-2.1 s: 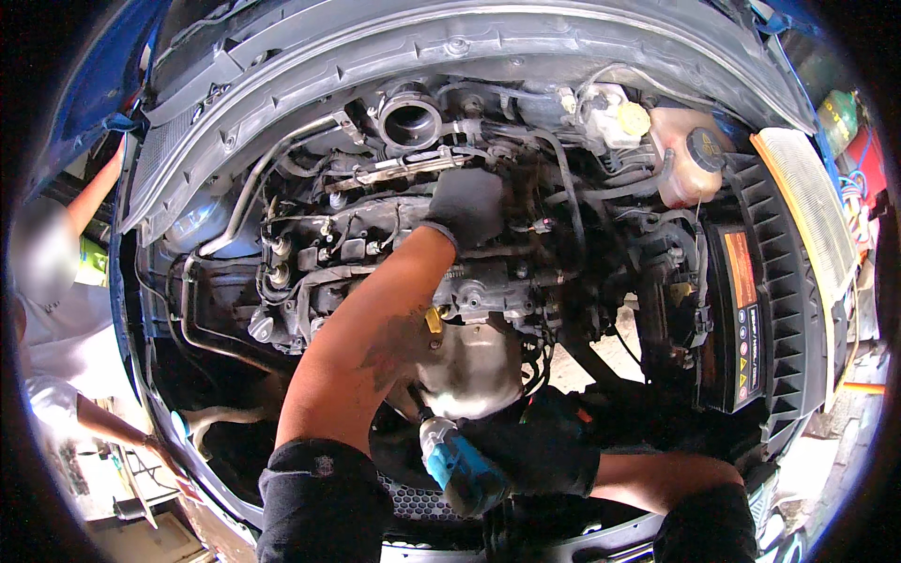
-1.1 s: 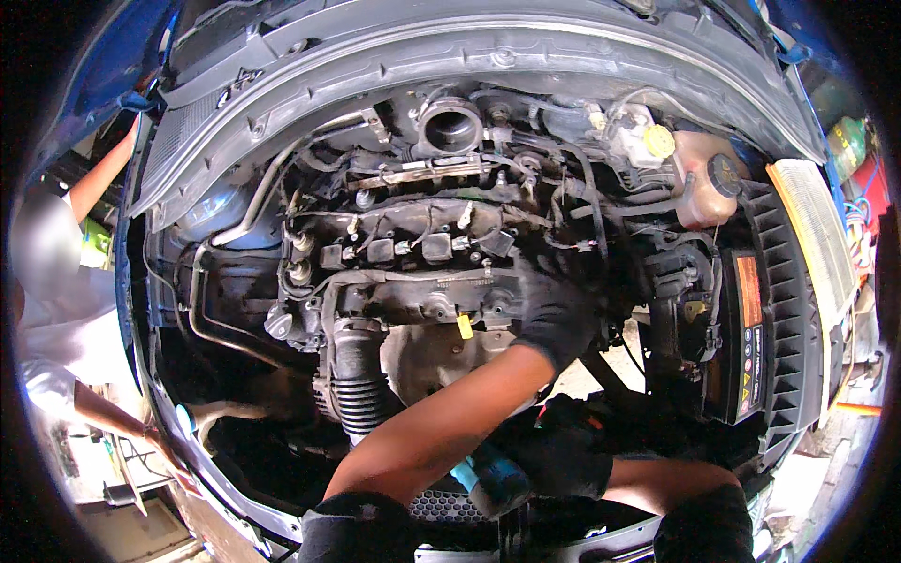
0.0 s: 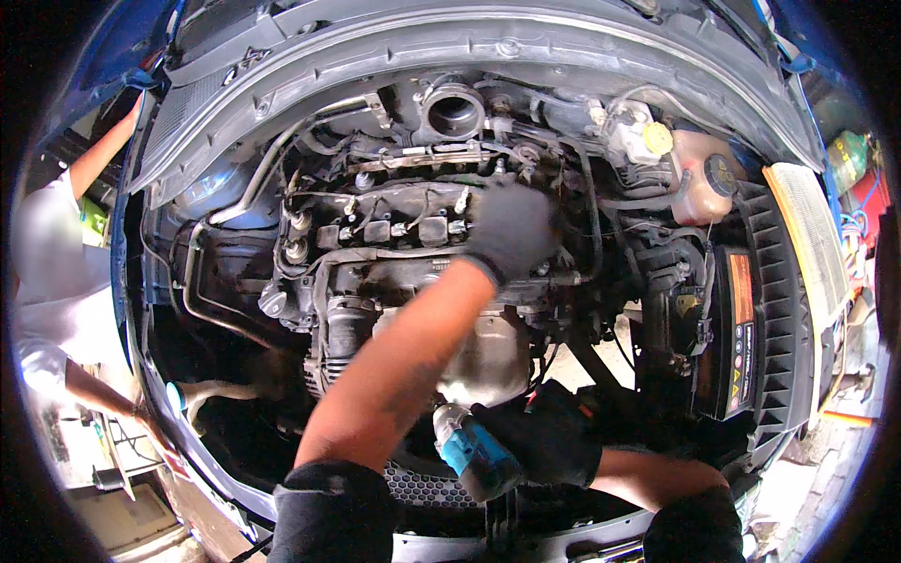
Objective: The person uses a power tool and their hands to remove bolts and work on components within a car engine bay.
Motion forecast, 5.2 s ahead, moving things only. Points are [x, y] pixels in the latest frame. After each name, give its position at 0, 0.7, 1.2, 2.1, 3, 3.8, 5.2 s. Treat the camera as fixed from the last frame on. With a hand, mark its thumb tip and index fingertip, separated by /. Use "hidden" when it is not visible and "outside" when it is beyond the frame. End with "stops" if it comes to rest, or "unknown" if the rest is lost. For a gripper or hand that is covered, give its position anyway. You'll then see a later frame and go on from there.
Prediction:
teal cordless impact wrench: [481, 456] [546, 389] [602, 219] [623, 218] [575, 180] [605, 214] [599, 183]
left hand: [558, 238]/[538, 233] [529, 204]/[541, 190] [533, 207]/[545, 194] [534, 224]/[546, 188] [538, 209]/[540, 202] [535, 217]/[532, 202] [537, 214]/[540, 205]
right hand: [475, 465]/[458, 436] [542, 381]/[531, 360] [593, 268]/[593, 236] [613, 284]/[613, 254] [581, 256]/[577, 205] [597, 276]/[596, 234] [613, 208]/[600, 186]

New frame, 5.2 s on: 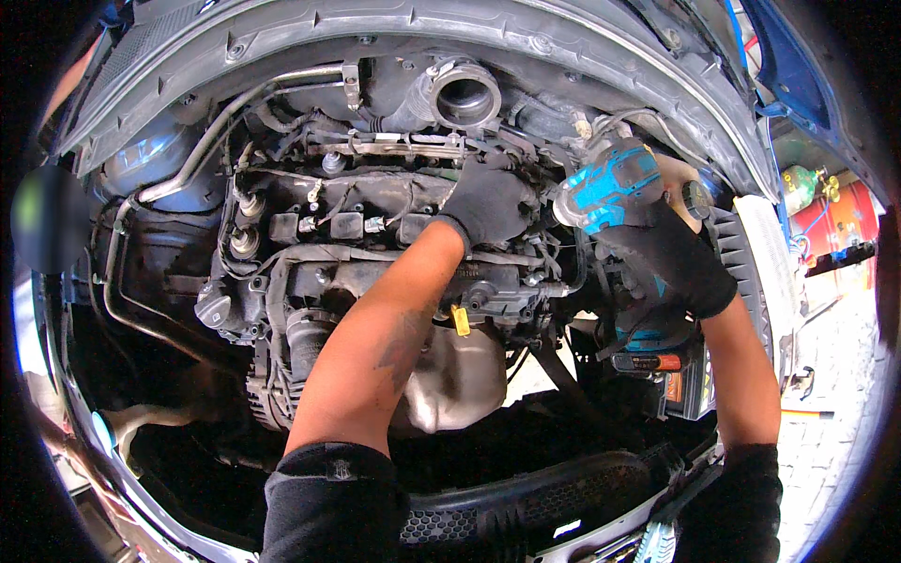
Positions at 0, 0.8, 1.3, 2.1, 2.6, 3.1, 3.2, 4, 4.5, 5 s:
teal cordless impact wrench: [614, 197] [583, 195] [589, 200] [581, 201] [646, 228] [550, 401] [535, 406] [503, 405] stops
small metal bolt: hidden hidden hidden hidden hidden hidden hidden [437, 101] [221, 10] [211, 11]
left hand: [524, 220]/[526, 210] [521, 214]/[512, 206] [516, 221]/[512, 210] [512, 233]/[516, 218] [510, 234]/[510, 221] [508, 229]/[513, 205] [515, 225]/[524, 197] [449, 115]/[449, 104] [208, 17]/[173, 26] [346, 318]/[313, 260]
right hand: [627, 224]/[611, 201] [565, 238]/[564, 244] [571, 242]/[566, 229] [568, 249]/[563, 242] [623, 289]/[621, 255] [592, 416]/[575, 395] [570, 422]/[546, 403] [526, 427]/[491, 420] [524, 428]/[498, 430] [525, 437]/[495, 433]

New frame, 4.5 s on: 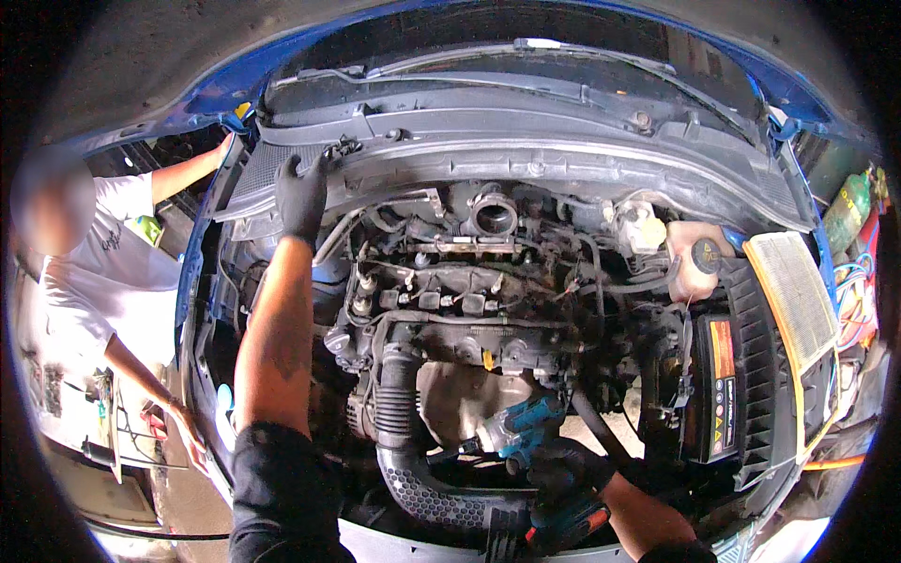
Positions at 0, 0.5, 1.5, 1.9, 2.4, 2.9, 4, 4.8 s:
teal cordless impact wrench: [525, 431] [524, 432] [516, 433] [521, 432] [518, 431] [519, 437] [549, 417] [518, 255]
left hand: [323, 162]/[298, 160] [422, 360]/[403, 321] [486, 324]/[484, 307] [534, 320]/[535, 298] [484, 310]/[502, 292] [495, 306]/[491, 296] [493, 293]/[486, 276] [488, 346]/[487, 296]
right hand: [536, 450]/[518, 451] [534, 456]/[516, 454] [528, 453]/[515, 450] [532, 457]/[534, 460] [527, 453]/[521, 455] [528, 455]/[514, 451] [560, 438]/[537, 428] [519, 281]/[520, 280]

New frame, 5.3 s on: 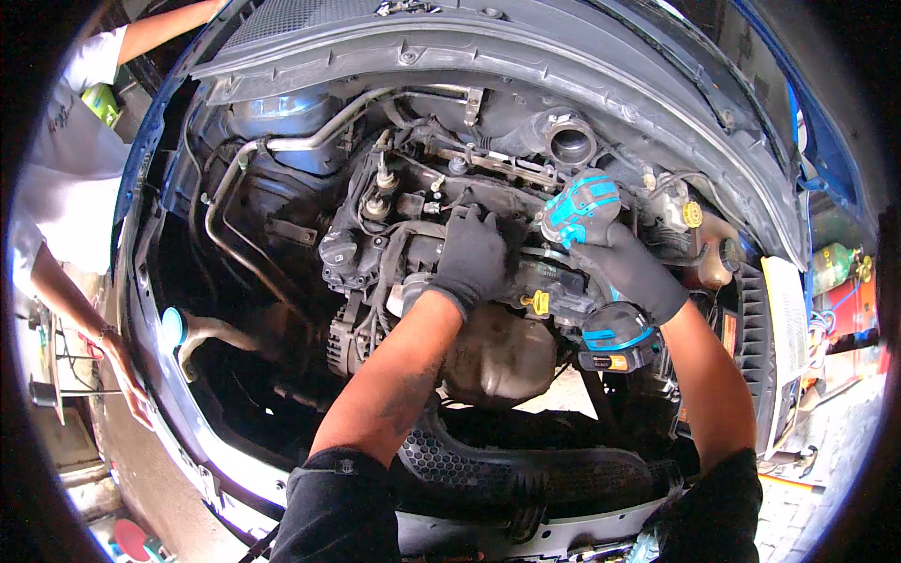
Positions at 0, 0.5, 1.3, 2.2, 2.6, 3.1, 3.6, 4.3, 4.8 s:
teal cordless impact wrench: [583, 217] [570, 208] [584, 205] [593, 218] [606, 218] [688, 312] [747, 412] [739, 407] [593, 225]
left hand: [494, 263]/[487, 236] [509, 269]/[489, 241] [506, 256]/[511, 227] [527, 231]/[516, 221] [517, 235]/[514, 227] [543, 224]/[539, 213] [530, 198]/[540, 177] [442, 193]/[421, 159] [481, 266]/[481, 232]
right hand: [575, 250]/[565, 233] [566, 243]/[566, 244] [562, 235]/[565, 238] [581, 262]/[574, 249] [595, 254]/[591, 235] [667, 361]/[667, 339] [709, 454]/[719, 429] [702, 428]/[703, 408] [584, 268]/[577, 240]

